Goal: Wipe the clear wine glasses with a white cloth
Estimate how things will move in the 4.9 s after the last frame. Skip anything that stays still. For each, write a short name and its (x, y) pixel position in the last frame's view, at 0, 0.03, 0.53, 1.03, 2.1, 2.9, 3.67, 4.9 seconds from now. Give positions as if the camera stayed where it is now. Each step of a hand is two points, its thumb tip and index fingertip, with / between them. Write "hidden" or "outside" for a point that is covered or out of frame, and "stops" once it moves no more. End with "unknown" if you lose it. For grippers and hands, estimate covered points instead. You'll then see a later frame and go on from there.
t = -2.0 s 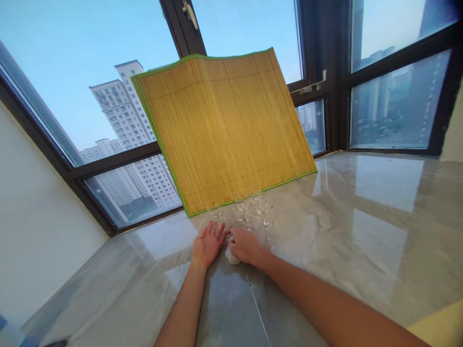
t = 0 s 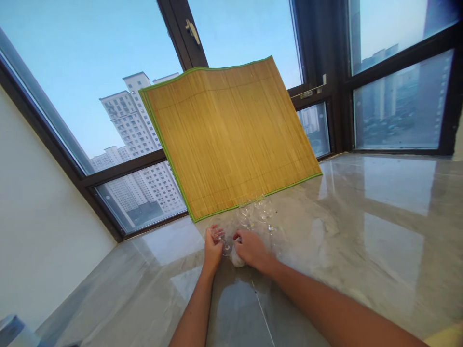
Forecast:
white cloth: (237, 258) (236, 258) (235, 252) (240, 249) hidden (233, 231) (236, 231) (231, 240)
left hand: (223, 242)/(218, 229) (224, 242)/(218, 227) (221, 239)/(217, 228) (225, 239)/(222, 229) (218, 237)/(215, 230) (224, 241)/(230, 233) (219, 242)/(225, 231) (235, 248)/(233, 239)
right hand: (239, 241)/(234, 240) (239, 241)/(235, 240) (238, 239)/(233, 234) (245, 239)/(244, 238) unknown

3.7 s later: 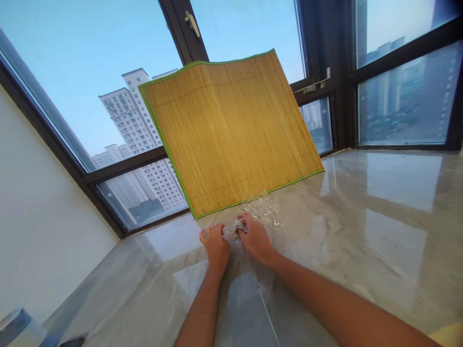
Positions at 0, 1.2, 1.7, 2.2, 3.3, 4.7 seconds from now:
white cloth: (238, 227) (233, 236) (232, 233) (234, 231) (238, 226) (232, 225)
left hand: (221, 238)/(227, 228) (236, 244)/(235, 236) (237, 244)/(237, 231) unknown
right hand: (241, 227)/(238, 217) (235, 246)/(225, 218) (231, 239)/(227, 215) (233, 237)/(229, 217) (240, 229)/(237, 213) (236, 230)/(230, 218)

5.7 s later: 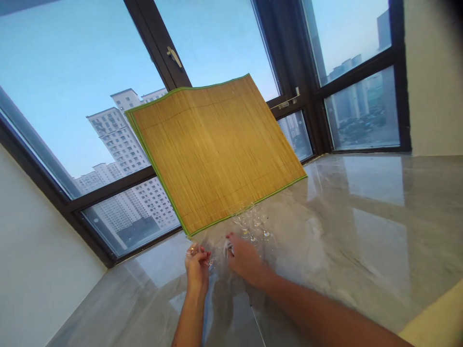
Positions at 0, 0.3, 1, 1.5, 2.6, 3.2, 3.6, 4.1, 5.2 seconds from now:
white cloth: (229, 248) (212, 258) (256, 208) (285, 203) (284, 203) stops
clear wine glass: (200, 253) (214, 252) (244, 251) (244, 249) hidden hidden hidden hidden hidden
left hand: (206, 253)/(199, 245) (239, 250)/(239, 244) (252, 260)/(248, 254) (254, 266)/(252, 249) (256, 258)/(247, 239) (258, 252)/(251, 241) (262, 256)/(258, 236) (263, 250)/(255, 232) (259, 237)/(255, 226)
right hand: (231, 248)/(226, 238) (218, 267)/(205, 251) (257, 211)/(261, 196) (288, 204)/(288, 195) (285, 206)/(287, 196) stops

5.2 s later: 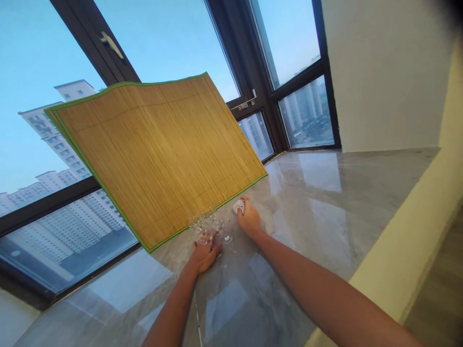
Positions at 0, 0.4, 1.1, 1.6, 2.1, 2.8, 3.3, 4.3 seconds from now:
cluster of clear wine glasses: (206, 230) (192, 237) (129, 282) (124, 288) (124, 291) stops
left hand: (219, 244)/(217, 232) (205, 254)/(207, 239) (149, 293)/(156, 274) (147, 302)/(151, 282) (136, 316)/(144, 293) (123, 338)/(131, 310) outside/(122, 328) unknown

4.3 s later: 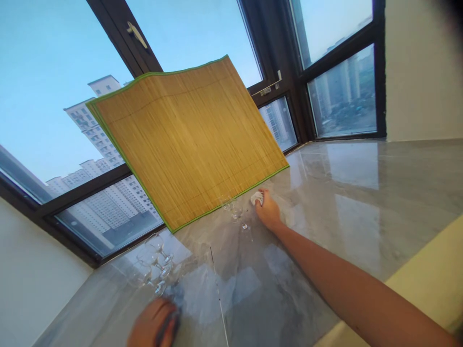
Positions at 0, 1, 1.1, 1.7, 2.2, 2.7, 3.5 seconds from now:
clear wine glass: (234, 209) (233, 210) (232, 209) (207, 225) (183, 240) (179, 245) (180, 249)

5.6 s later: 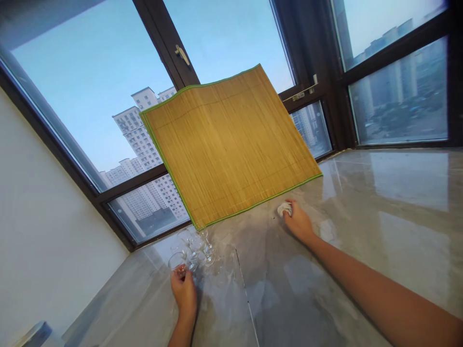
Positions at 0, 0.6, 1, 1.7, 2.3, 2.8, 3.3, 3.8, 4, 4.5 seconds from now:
white cloth: (284, 209) (280, 211) (229, 235) (234, 238) (234, 237) (234, 239) (233, 241) (233, 246) stops
clear wine glass: (179, 265) (231, 249) (224, 243) (233, 243) stops
left hand: (189, 270)/(185, 266) (232, 252)/(235, 246) (222, 247)/(222, 241) (233, 249)/(233, 245) (233, 247)/(233, 246) (231, 248)/(232, 243) (233, 248)/(233, 244) (237, 250)/(234, 247) (240, 252)/(235, 247) (236, 252)/(233, 239)
right hand: (286, 210)/(286, 201) (281, 212)/(281, 202) (233, 235)/(230, 219) (232, 235)/(232, 224) (237, 235)/(238, 215) (233, 237)/(233, 224) (231, 249)/(227, 225) (232, 264)/(229, 227) (232, 265)/(229, 228) (228, 247)/(225, 228)

